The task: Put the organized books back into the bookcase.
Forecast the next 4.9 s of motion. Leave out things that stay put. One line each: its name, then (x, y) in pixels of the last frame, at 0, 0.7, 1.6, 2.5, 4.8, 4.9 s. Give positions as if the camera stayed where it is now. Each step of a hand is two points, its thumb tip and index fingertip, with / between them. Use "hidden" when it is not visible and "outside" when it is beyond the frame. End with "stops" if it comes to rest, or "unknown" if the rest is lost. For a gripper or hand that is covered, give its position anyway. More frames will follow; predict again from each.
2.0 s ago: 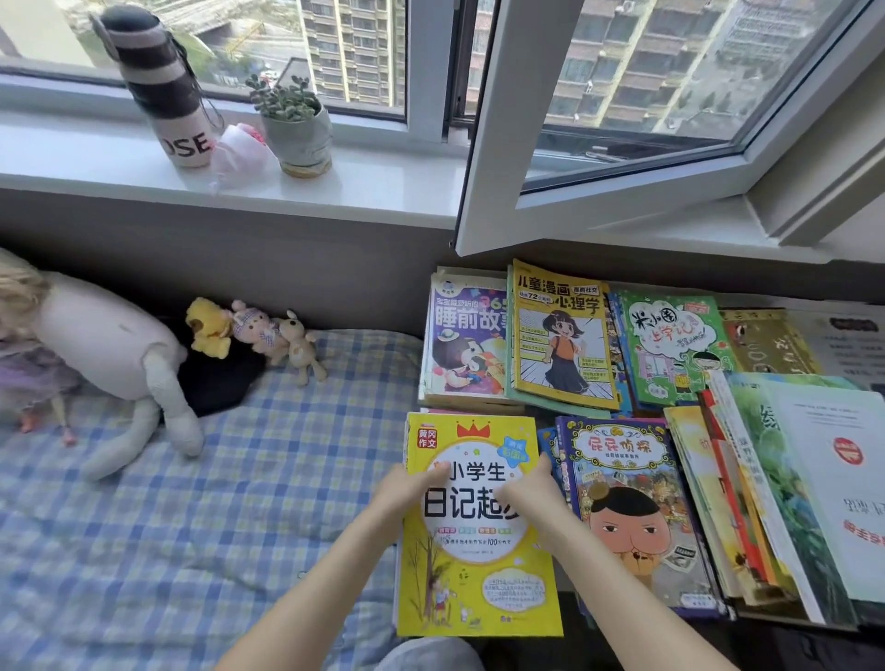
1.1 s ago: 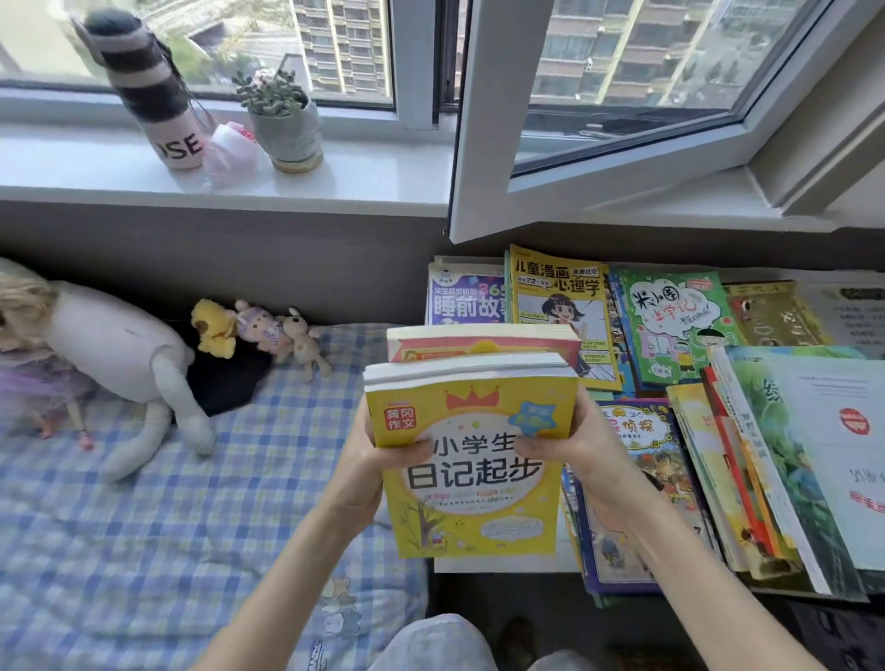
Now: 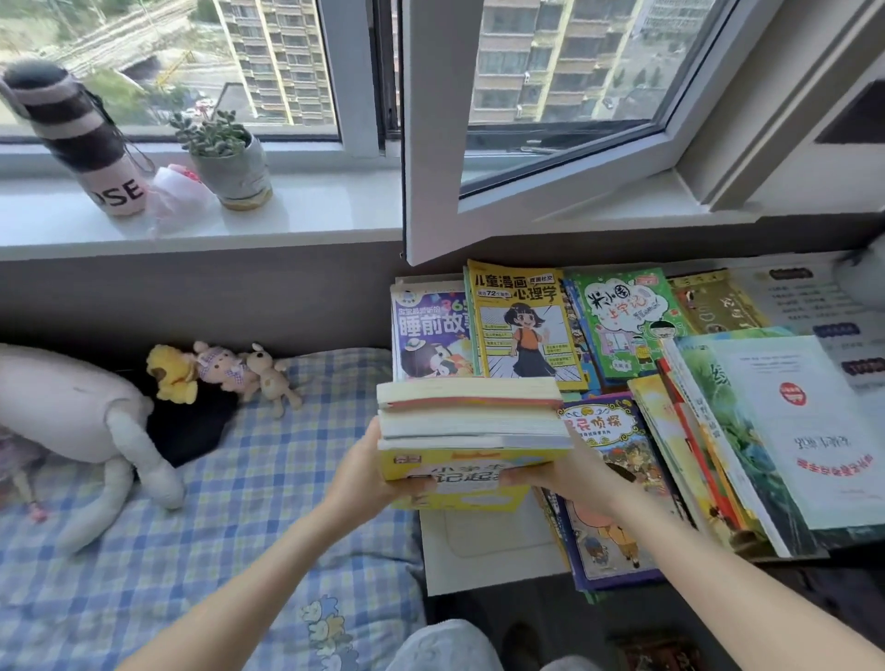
left hand: (439, 481)/(414, 438) outside unknown
right hand: (501, 480)/(502, 422) outside unknown

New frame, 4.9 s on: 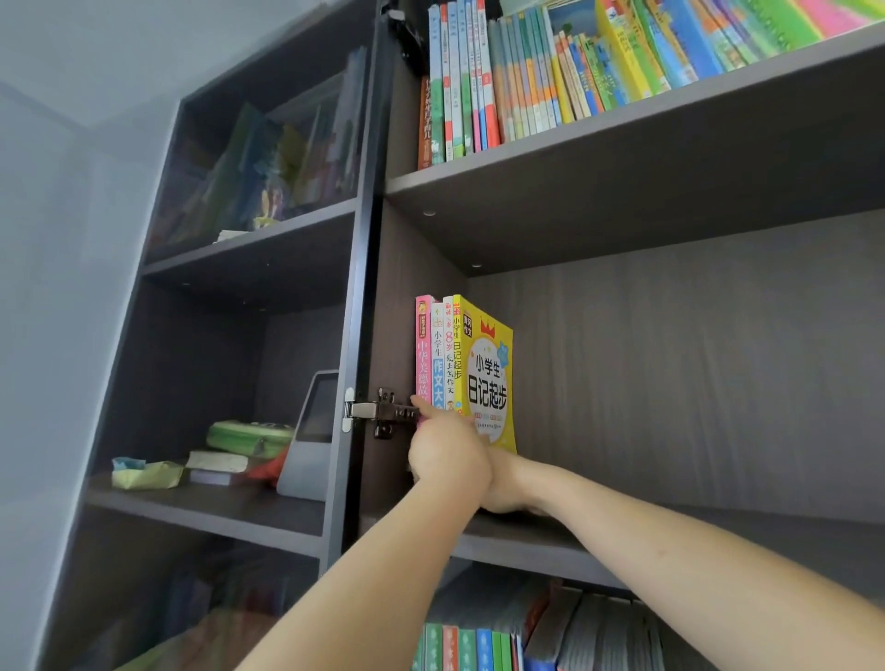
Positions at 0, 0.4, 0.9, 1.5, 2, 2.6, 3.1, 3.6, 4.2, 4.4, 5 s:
stack of books with yellow diary-writing cover: (470, 385) (467, 389) (468, 396) (452, 367) stops
left hand: (472, 431)/(413, 389) (449, 432)/(447, 407) (414, 413)/(407, 425) unknown
right hand: (443, 490)/(460, 434) (461, 497)/(455, 463) (484, 435)/(493, 408) unknown

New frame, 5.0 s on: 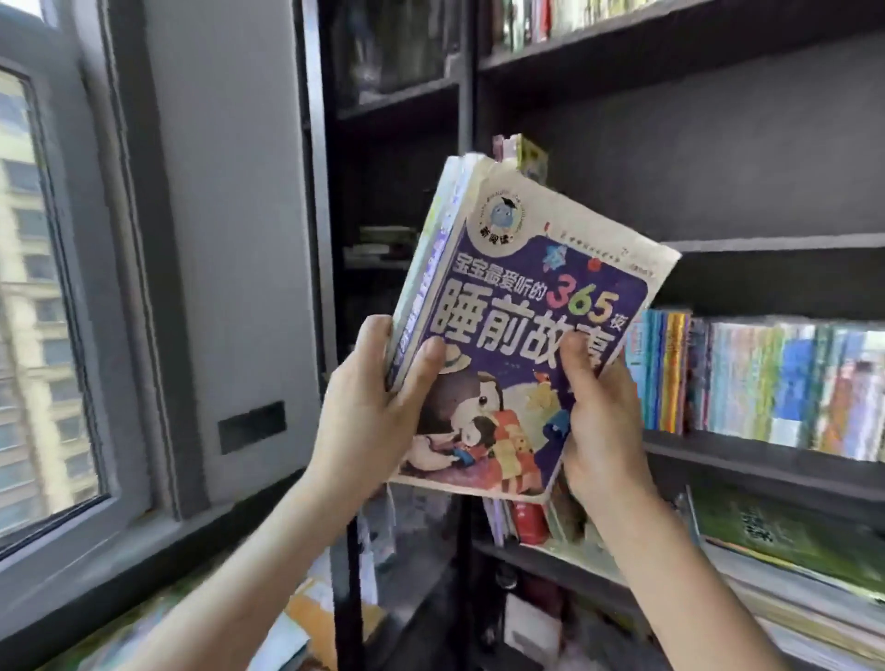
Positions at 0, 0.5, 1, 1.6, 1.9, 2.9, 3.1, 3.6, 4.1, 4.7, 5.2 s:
stack of books with purple bedtime-story cover: (519, 339) (619, 205) (605, 157) (560, 188) (557, 189) (557, 182) (563, 188) (563, 188) hidden hidden hidden
left hand: (443, 341)/(414, 347) (566, 209)/(548, 213) (571, 156)/(551, 166) (560, 182)/(545, 188) (537, 184)/(529, 191) (538, 195)/(531, 214) (530, 199)/(528, 220) (485, 355)/(479, 375) (405, 527)/(403, 552) outside outside
right hand: (564, 332)/(560, 320) (640, 177)/(656, 172) (621, 130)/(632, 130) (527, 230)/(561, 191) (529, 230)/(559, 195) (543, 205)/(566, 197) (573, 206)/(575, 217) (515, 392)/(510, 398) (455, 566)/(449, 576) outside outside

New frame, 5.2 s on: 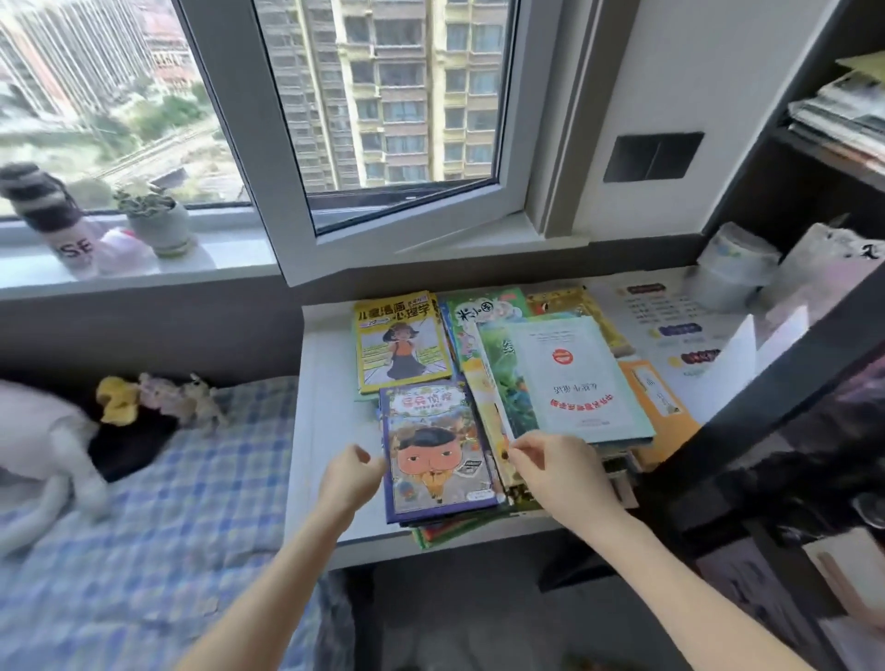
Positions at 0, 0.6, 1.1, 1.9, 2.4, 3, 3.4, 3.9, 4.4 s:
green Wizard of Oz book: (512, 385) (512, 385) (514, 388) (452, 328) (420, 269) (439, 284) (382, 300) (466, 322) (553, 356)
pale mint booklet with red logo: (573, 379) (573, 379) (560, 383) (607, 297) (530, 365) (444, 283) (444, 283) hidden hidden
Grimm's fairy tales book with orange and white cover: hidden hidden hidden hidden (463, 295) (462, 243) (422, 254) (479, 249) (500, 345)
left hand: (383, 456)/(372, 465) (484, 363)/(482, 381) (509, 356)/(511, 373) (429, 302)/(431, 316) (399, 274)/(412, 287) (429, 293)/(442, 276) (396, 277)/(411, 279) (443, 261)/(481, 294) (490, 324)/(481, 348)
right hand: (508, 446)/(505, 454) (499, 414)/(524, 381) (544, 378)/(601, 390) (682, 313)/(674, 303) (584, 379)/(587, 379) (483, 325)/(509, 306) (453, 347)/(463, 325) (525, 298)/(531, 288) (592, 315)/(601, 326)

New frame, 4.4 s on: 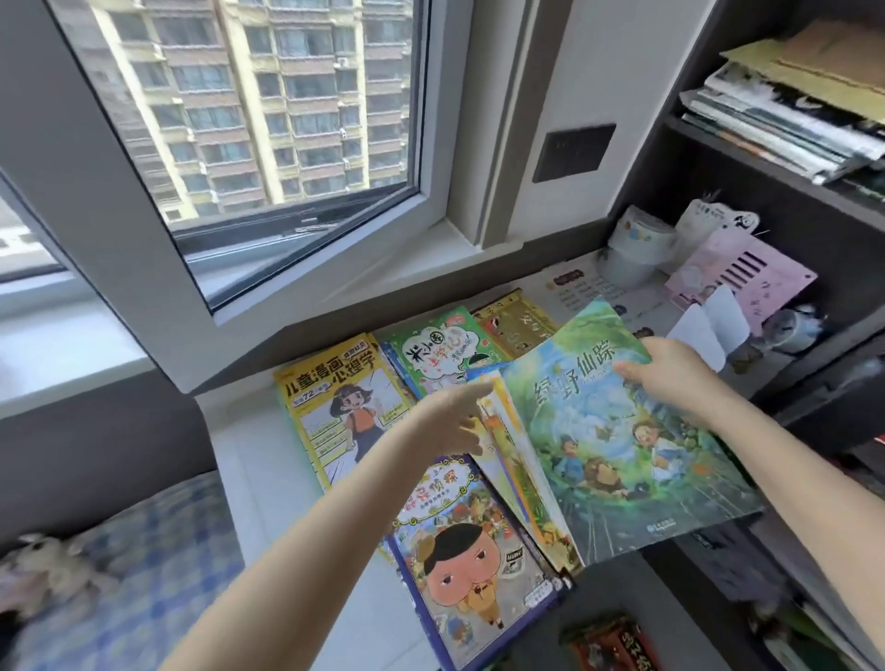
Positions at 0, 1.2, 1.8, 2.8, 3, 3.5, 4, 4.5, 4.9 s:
green Wizard of Oz book: (615, 436) (198, 639) (221, 529) stops
stack of comic psychology books with yellow cover: (346, 412) (346, 412) (313, 401) (325, 393) (330, 389) (328, 387) (350, 323) (346, 371) (346, 372)
left hand: (495, 391)/(477, 412) (208, 576)/(185, 579) (322, 411)/(314, 408) (328, 407)/(313, 419) (345, 407)/(328, 410) (354, 385)/(330, 388) (362, 360)/(334, 338) (330, 407)/(315, 350) (301, 434)/(303, 430)
right hand: (611, 359)/(624, 370) (373, 440)/(378, 433) (379, 430)/(397, 405) (340, 454)/(341, 439) (352, 446)/(347, 429) (390, 378)/(410, 360) (412, 339)/(400, 326) (392, 398)/(394, 374) (393, 386)/(393, 365)

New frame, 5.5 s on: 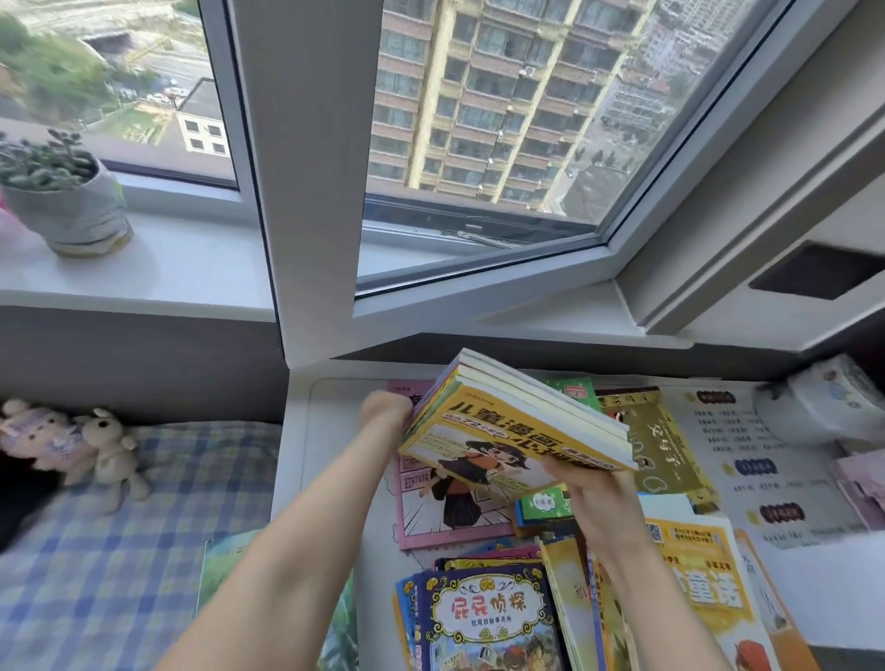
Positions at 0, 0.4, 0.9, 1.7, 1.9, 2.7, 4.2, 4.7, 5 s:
stack of comic psychology books with yellow cover: (509, 436) (540, 438) (490, 443) (464, 446) (462, 450) hidden hidden hidden hidden
pink comic psychology book: (449, 495) (449, 482) (405, 416) hidden hidden hidden hidden hidden hidden
left hand: (399, 413)/(405, 415) (424, 386)/(429, 389) (417, 369)/(431, 387) (435, 462)/(416, 409) (445, 430)/(434, 400) unknown
right hand: (538, 453)/(547, 422) (587, 468)/(582, 437) (517, 450)/(525, 416) (491, 466)/(498, 428) (495, 463)/(508, 425) unknown

